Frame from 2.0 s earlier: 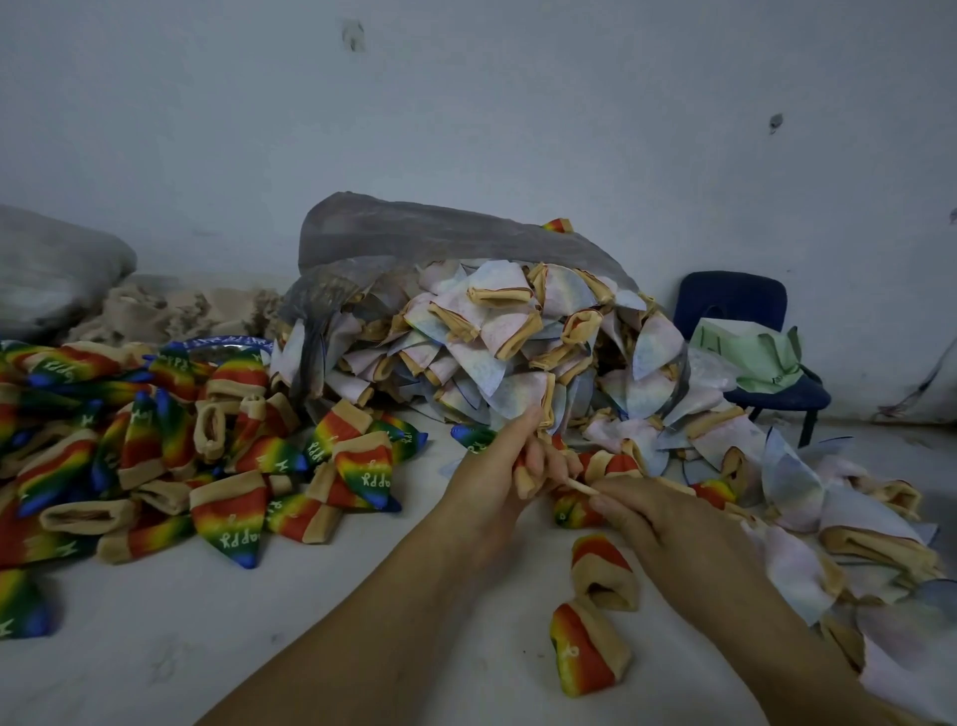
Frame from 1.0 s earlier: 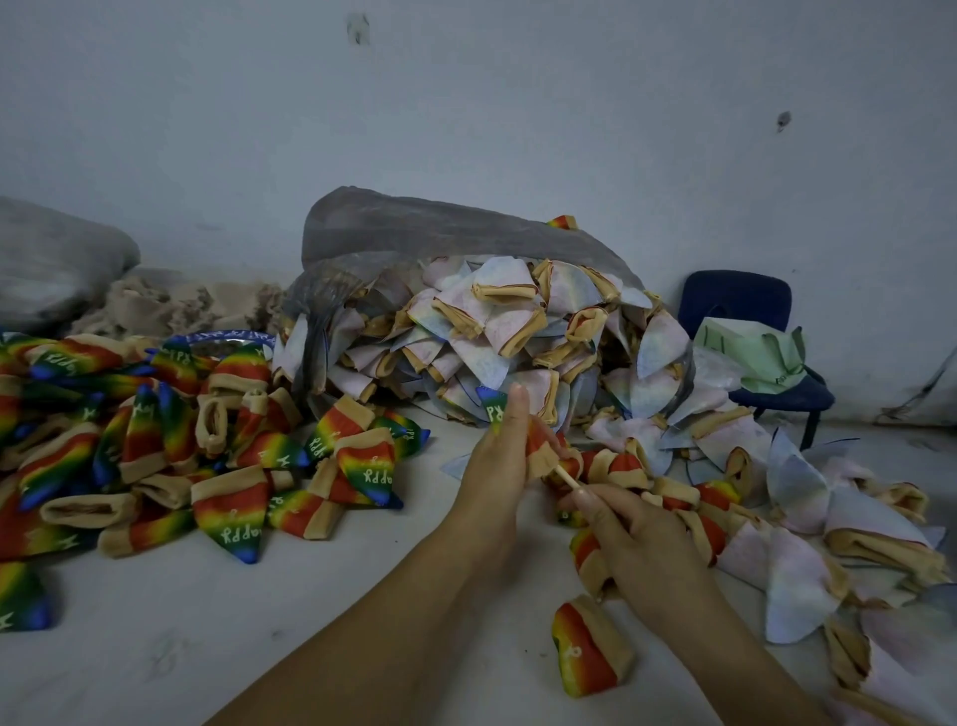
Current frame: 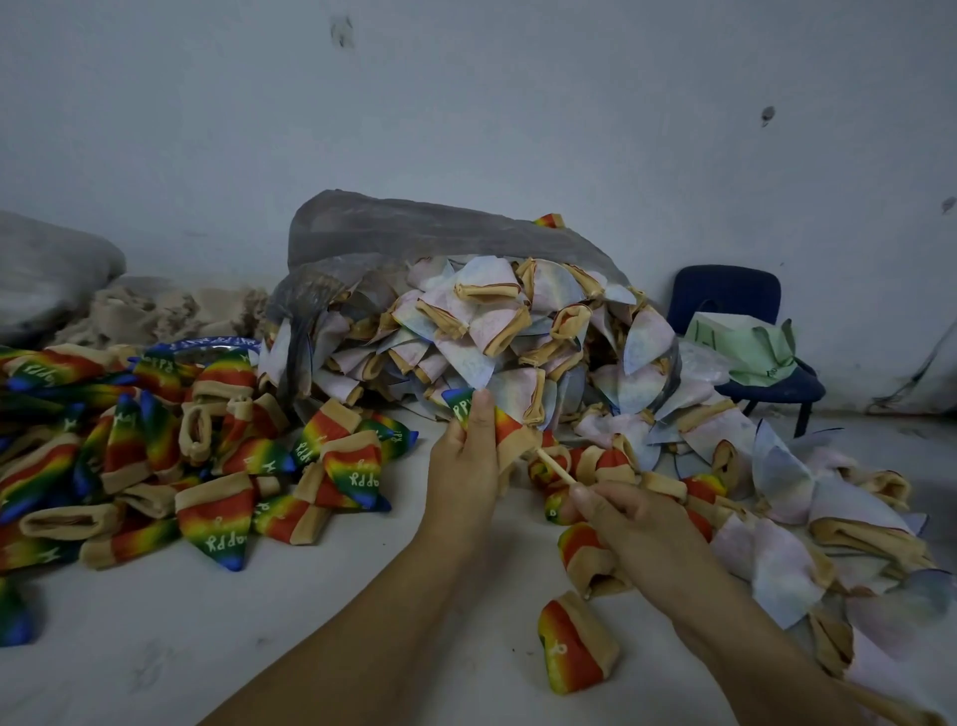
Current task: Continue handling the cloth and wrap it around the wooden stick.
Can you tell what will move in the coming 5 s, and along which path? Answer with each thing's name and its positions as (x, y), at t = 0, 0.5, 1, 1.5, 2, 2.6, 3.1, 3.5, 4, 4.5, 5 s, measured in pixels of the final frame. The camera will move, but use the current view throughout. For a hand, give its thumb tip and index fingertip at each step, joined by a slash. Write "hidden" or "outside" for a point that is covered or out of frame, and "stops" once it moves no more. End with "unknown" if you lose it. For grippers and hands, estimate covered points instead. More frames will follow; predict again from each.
wooden stick: (558, 469) (558, 458) (539, 460) (574, 456) (567, 420) (628, 392) (671, 387) (630, 389) (648, 383) (704, 384) (679, 388)
rainbow cloth cone with tan cuff: (490, 427) (486, 409) (461, 405) (503, 417) (297, 465) stops
rainbow cloth cone with tan cuff: (501, 481) (501, 481) (501, 481) (501, 481) (501, 481) (556, 428) (620, 444) (599, 451) (591, 452) (613, 453) (606, 447)
left hand: (478, 389)/(503, 427) (489, 397)/(500, 405) (469, 381)/(474, 399) (524, 403)/(542, 429) (495, 404)/(495, 400) (537, 418)/(561, 406) (611, 449)/(635, 419) (571, 432)/(595, 429) (567, 420)/(601, 428) (588, 438)/(596, 454) (573, 435)/(602, 423)
right hand: (574, 483)/(560, 515) (580, 484)/(575, 511) (566, 490)/(563, 515) (592, 478)/(586, 488) (602, 470)/(600, 497) (617, 446)/(601, 474) (640, 445)/(612, 438) (612, 452)/(605, 473) (624, 442)/(601, 449) (636, 443)/(618, 445) (635, 444)/(617, 453)

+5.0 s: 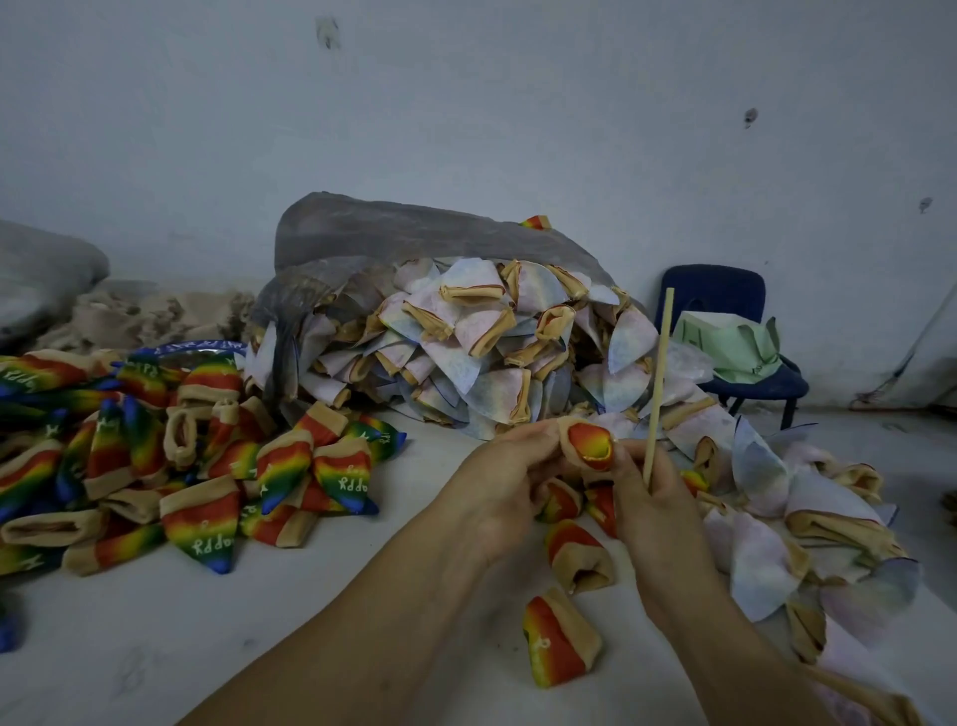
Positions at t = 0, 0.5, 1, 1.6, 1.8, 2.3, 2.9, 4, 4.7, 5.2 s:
wooden stick: (658, 386) (664, 397) (508, 441) (507, 470) (525, 477) (504, 435) (494, 466) (532, 472) (533, 474) (557, 459)
rainbow cloth cone with tan cuff: (588, 445) (580, 448) (449, 427) (458, 431) (469, 437) (440, 418) (451, 425) (467, 430) (481, 424) (493, 415)
left hand: (556, 433)/(585, 422) (623, 464)/(615, 409) (438, 372)/(476, 395) (474, 389)/(471, 414) (482, 404)/(468, 440) (419, 368)/(448, 389) (463, 384)/(473, 387) (491, 390)/(526, 438) (500, 419)/(557, 460) (508, 401)/(511, 402)
right hand: (616, 441)/(599, 450) (605, 445)/(582, 449) (566, 479)/(560, 513) (548, 496)/(566, 536) (551, 492)/(548, 517) (565, 486)/(555, 506) (549, 500)/(556, 534) (549, 487)/(539, 495) (551, 482)/(528, 479) (572, 472)/(561, 459)

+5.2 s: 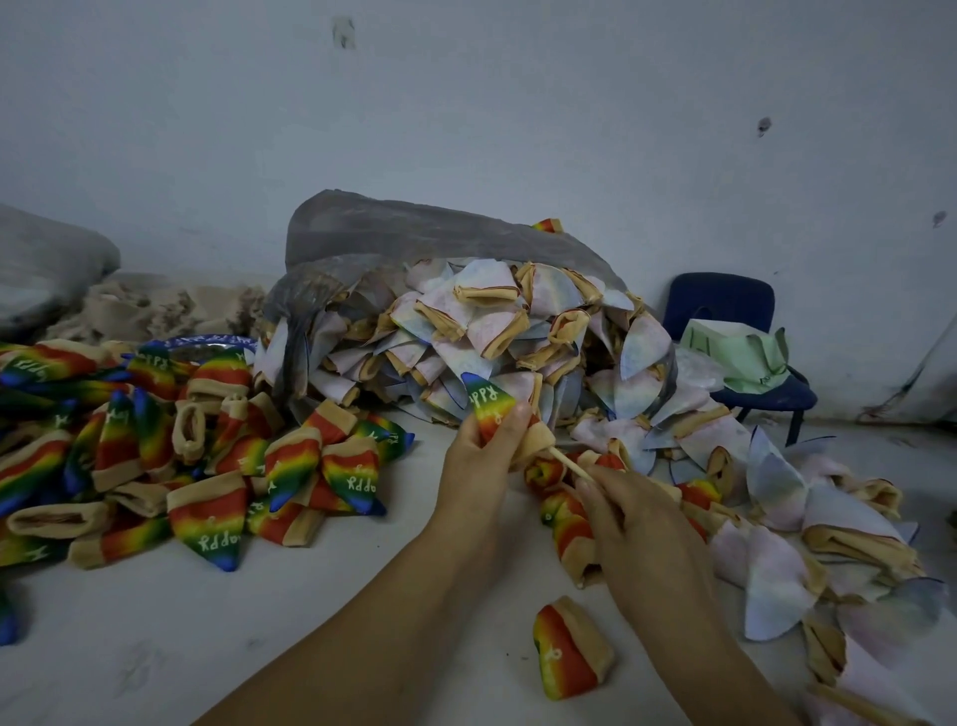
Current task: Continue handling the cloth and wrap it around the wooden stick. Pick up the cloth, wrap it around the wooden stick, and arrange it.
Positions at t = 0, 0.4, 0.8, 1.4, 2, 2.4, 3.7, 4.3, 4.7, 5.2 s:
wooden stick: (570, 464) (580, 464) (575, 470) (565, 453) (557, 450) (554, 449) (569, 426) (608, 396) (604, 407) (617, 395)
rainbow cloth cone with tan cuff: (505, 418) (518, 415) (518, 428) (499, 413) (473, 411) (475, 419) (363, 479) stops
rainbow cloth cone with tan cuff: hidden hidden hidden hidden hidden hidden hidden (515, 312) (579, 458) (573, 478)
left hand: (521, 404)/(524, 405) (509, 412)/(532, 410) (512, 420)/(529, 438) (494, 405)/(514, 450) (474, 402)/(496, 408) (488, 402)/(515, 415) (473, 340)/(473, 327) (517, 320)/(520, 302) (575, 468)/(581, 428) (562, 461)/(582, 453)
right hand: (586, 478)/(574, 464) (598, 481)/(582, 480) (590, 480)/(572, 480) (590, 471)/(581, 509) (598, 480)/(605, 513) (587, 477)/(588, 516) (610, 474)/(613, 498) (630, 457)/(614, 492) (579, 464)/(578, 444) (602, 459)/(589, 455)

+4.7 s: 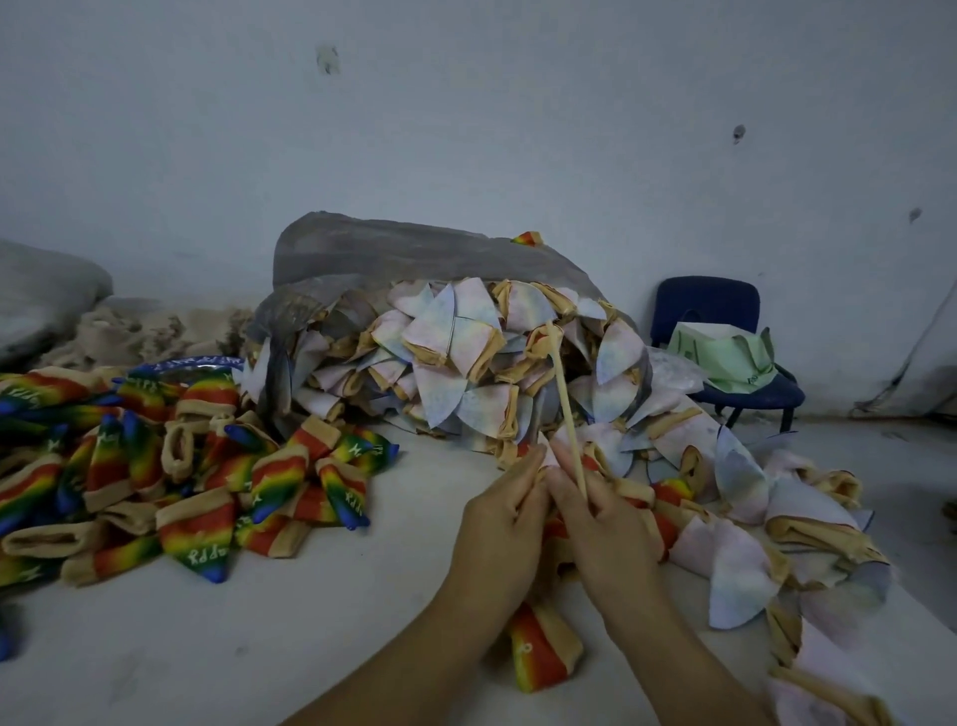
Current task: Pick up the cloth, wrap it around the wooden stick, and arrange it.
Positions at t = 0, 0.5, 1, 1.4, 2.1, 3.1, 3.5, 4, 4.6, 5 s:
wooden stick: (567, 412) (583, 400) (607, 396) (585, 409) (594, 414) (622, 404) (615, 410) (623, 402) (555, 416) (621, 402)
rainbow cloth cone with tan cuff: (547, 461) (544, 480) (555, 482) (535, 472) (516, 465) (548, 486) (536, 465) (531, 465) (518, 471) (531, 474)
left hand: (544, 471)/(551, 433) (533, 465)/(552, 456) (541, 465)/(561, 455) (521, 456)/(535, 446) (488, 453)/(500, 454) (523, 465)/(539, 467) (513, 469)/(530, 466) (524, 459)/(533, 447) (491, 447)/(527, 452) (492, 444)/(523, 460)
right hand: (547, 467)/(543, 447) (570, 462)/(560, 458) (575, 456)/(562, 453) (547, 462)/(547, 468) (522, 479)/(532, 464) (574, 459)/(557, 452) (567, 459)/(558, 464) (574, 451)/(558, 452) (529, 472)/(532, 464) (563, 462)/(544, 489)

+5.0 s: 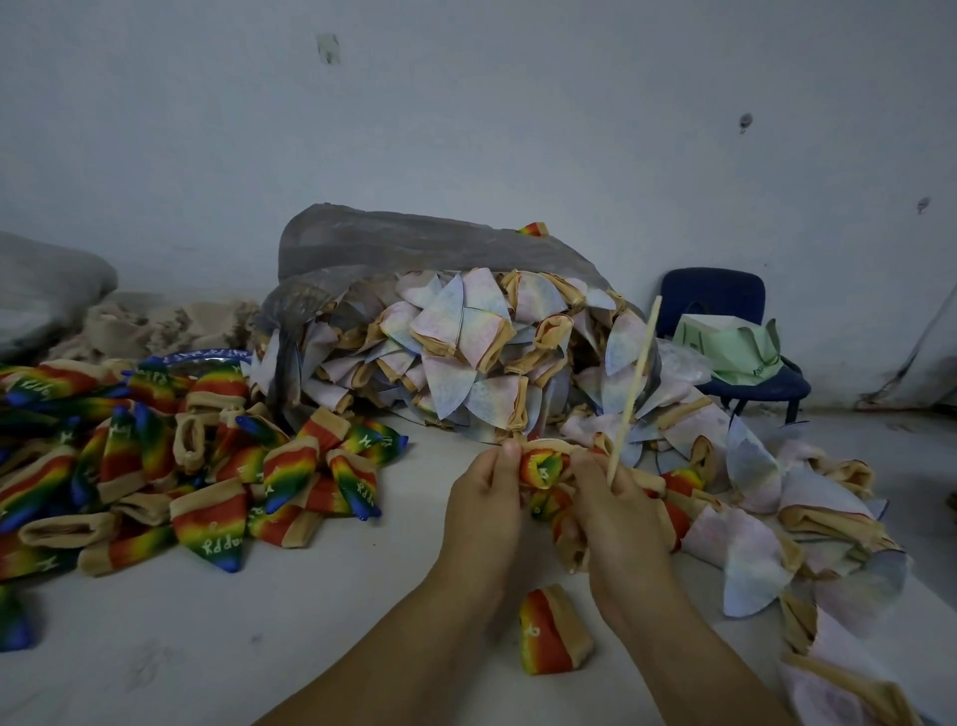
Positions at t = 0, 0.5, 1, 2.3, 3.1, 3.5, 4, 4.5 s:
wooden stick: (634, 392) (592, 390) (627, 397) (495, 493) (494, 490) (495, 492) (518, 499) (503, 499)
rainbow cloth cone with tan cuff: (543, 464) (537, 467) (551, 470) (446, 471) (443, 467) (432, 451) (449, 462) (445, 463)
left hand: (503, 435)/(535, 450) (509, 441)/(534, 453) (533, 421)/(535, 409) (462, 428)/(457, 446) (449, 414)/(447, 453) (460, 421)/(456, 470) (490, 438)/(485, 484) (473, 428)/(493, 472)
right hand: (575, 452)/(556, 479) (571, 453)/(556, 474) (584, 454)/(570, 492) (530, 503)/(544, 523) (533, 506)/(560, 537) (508, 502)/(510, 528) (542, 506)/(553, 537) (518, 507)/(527, 537)

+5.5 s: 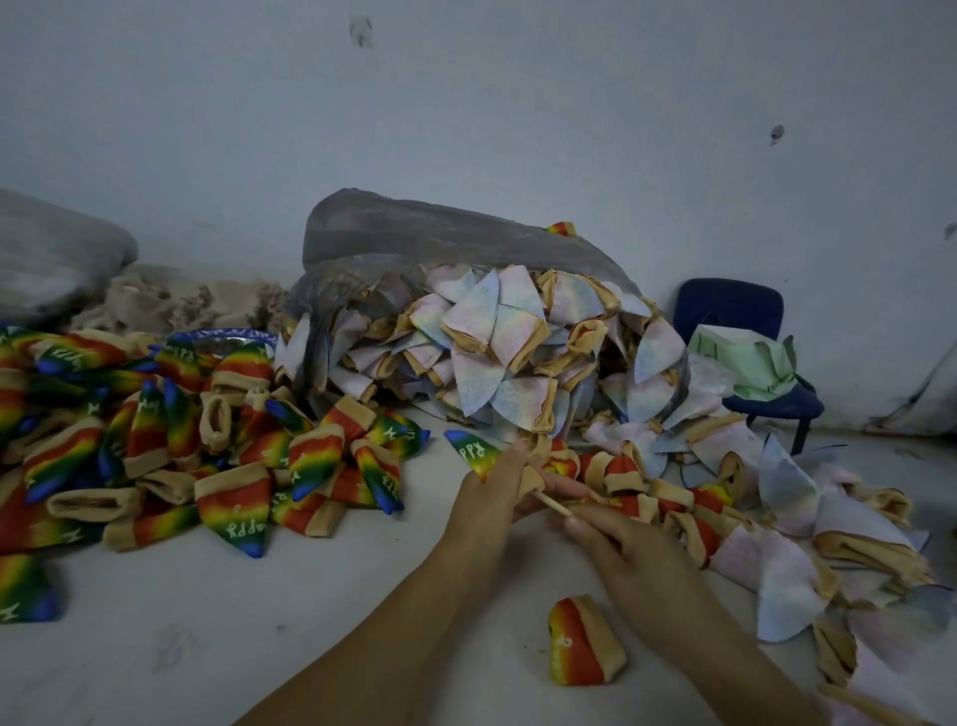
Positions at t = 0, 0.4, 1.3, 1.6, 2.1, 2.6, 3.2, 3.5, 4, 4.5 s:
wooden stick: (553, 504) (554, 500) (567, 500) (561, 495) (560, 490) (571, 485) (562, 471) (564, 474) (585, 487) (574, 479)
rainbow cloth cone with tan cuff: (492, 463) (487, 465) (491, 453) (477, 448) (482, 449) (502, 453) (489, 434) (491, 437) (528, 457) (495, 442)
left hand: (516, 440)/(569, 486) (513, 439)/(568, 489) (506, 428)/(522, 475) (476, 420)/(503, 447) (491, 421)/(501, 459) (491, 429)/(529, 471) (495, 428)/(515, 435) (494, 427)/(517, 461) (534, 447)/(558, 480) (509, 443)/(517, 458)
right hand: (568, 515)/(546, 523) (567, 506)/(544, 498) (581, 512)/(574, 528) (578, 514)/(579, 530) (581, 506)/(582, 525) (583, 494)/(580, 507) (589, 490)/(590, 535) (589, 490)/(586, 532) (594, 492)/(605, 531) (605, 494)/(608, 522)

